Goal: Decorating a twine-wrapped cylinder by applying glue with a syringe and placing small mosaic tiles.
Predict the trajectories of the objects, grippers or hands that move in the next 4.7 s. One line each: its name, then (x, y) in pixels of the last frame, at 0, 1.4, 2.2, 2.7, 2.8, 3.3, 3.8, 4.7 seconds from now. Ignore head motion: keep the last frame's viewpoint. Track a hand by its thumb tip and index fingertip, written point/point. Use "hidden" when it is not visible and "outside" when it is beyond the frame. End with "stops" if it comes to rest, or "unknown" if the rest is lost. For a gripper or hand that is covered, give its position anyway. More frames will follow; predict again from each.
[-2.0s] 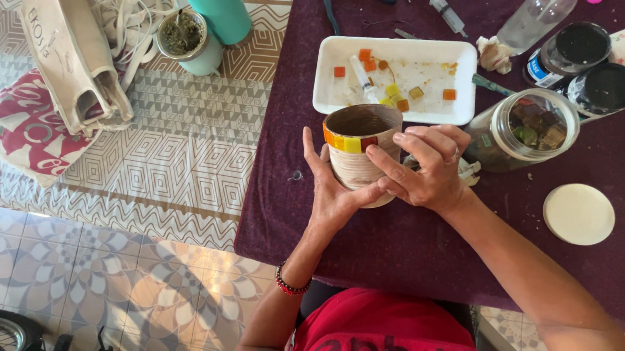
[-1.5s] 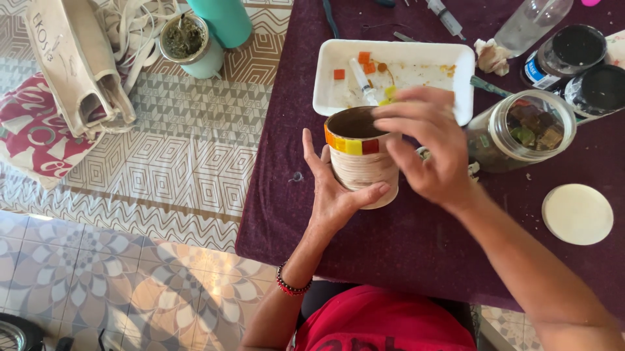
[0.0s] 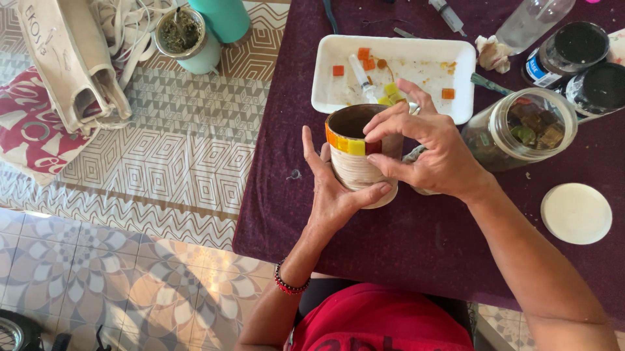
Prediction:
right hand: (368, 160)/(370, 143) (357, 160)/(361, 143) (359, 160)/(360, 141) (377, 154)/(365, 116) (377, 154)/(365, 117) (377, 157)/(366, 109) (377, 155)/(369, 99) (379, 158)/(373, 90)

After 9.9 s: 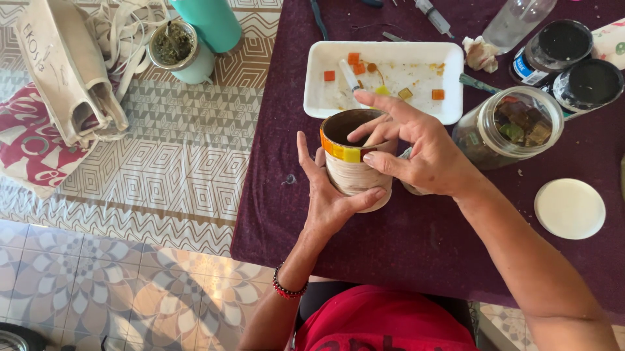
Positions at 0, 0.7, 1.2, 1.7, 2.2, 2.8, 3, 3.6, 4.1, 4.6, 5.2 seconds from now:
left hand: (379, 191)/(299, 135) (373, 187)/(301, 133) (357, 186)/(315, 131) (345, 173)/(272, 138) (342, 181)/(298, 131) (357, 176)/(287, 135) (359, 177)/(294, 135) stops
right hand: (370, 162)/(359, 95) (407, 102)/(382, 74) (414, 91)/(390, 77) (407, 94)/(367, 73) (367, 83)/(357, 79) (503, 67)/(477, 65) outside/(483, 137) (549, 87)/(434, 73) (499, 71)/(432, 63) (488, 73)/(429, 63) (496, 68)/(438, 58)

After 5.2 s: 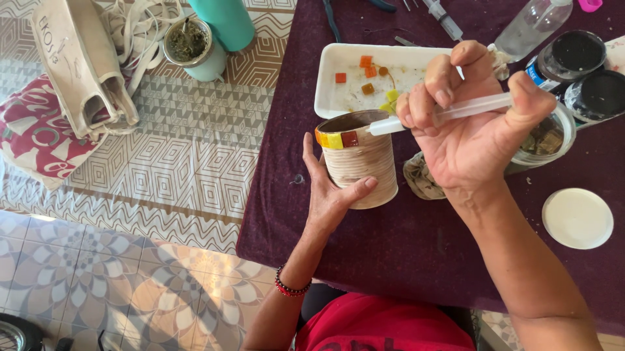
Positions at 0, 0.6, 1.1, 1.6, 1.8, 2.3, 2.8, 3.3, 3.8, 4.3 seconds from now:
left hand: (373, 179)/(306, 134) (372, 180)/(308, 135) (373, 179)/(307, 134) (373, 180)/(307, 134) (373, 180)/(307, 134) (349, 174)/(271, 142) (360, 176)/(276, 143) (354, 165)/(273, 142) (369, 174)/(290, 135) (375, 180)/(291, 136)
right hand: (518, 76)/(459, 65) (517, 73)/(460, 63) (518, 71)/(457, 64) (518, 71)/(457, 64) (542, 70)/(457, 63) (422, 81)/(422, 80) (375, 103)/(391, 102) (364, 74)/(371, 62) (368, 75)/(367, 74) (370, 79)/(371, 69)

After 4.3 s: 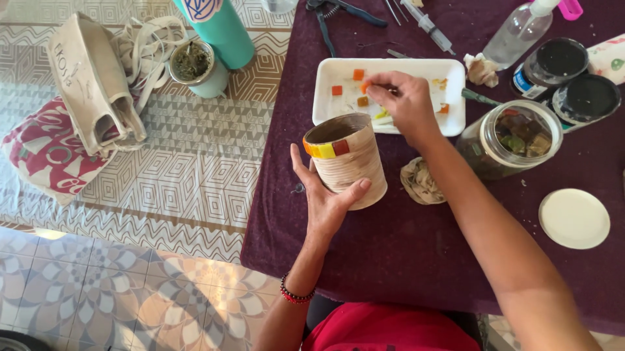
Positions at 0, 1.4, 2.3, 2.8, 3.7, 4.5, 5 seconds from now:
orange square mosaic tile: (365, 87) (381, 111) (388, 93) hidden hidden hidden (371, 108)
left hand: (373, 186)/(291, 147) (376, 186)/(282, 152) (365, 185)/(299, 148) (352, 199)/(301, 143) (349, 176)/(312, 154) (357, 187)/(320, 155) (364, 188)/(323, 155)
right hand: (364, 91)/(365, 82) (383, 115)/(392, 108) (387, 97)/(392, 98) (338, 95)/(334, 85) (379, 98)/(379, 77) (356, 155)/(359, 133) (355, 149)/(356, 133)

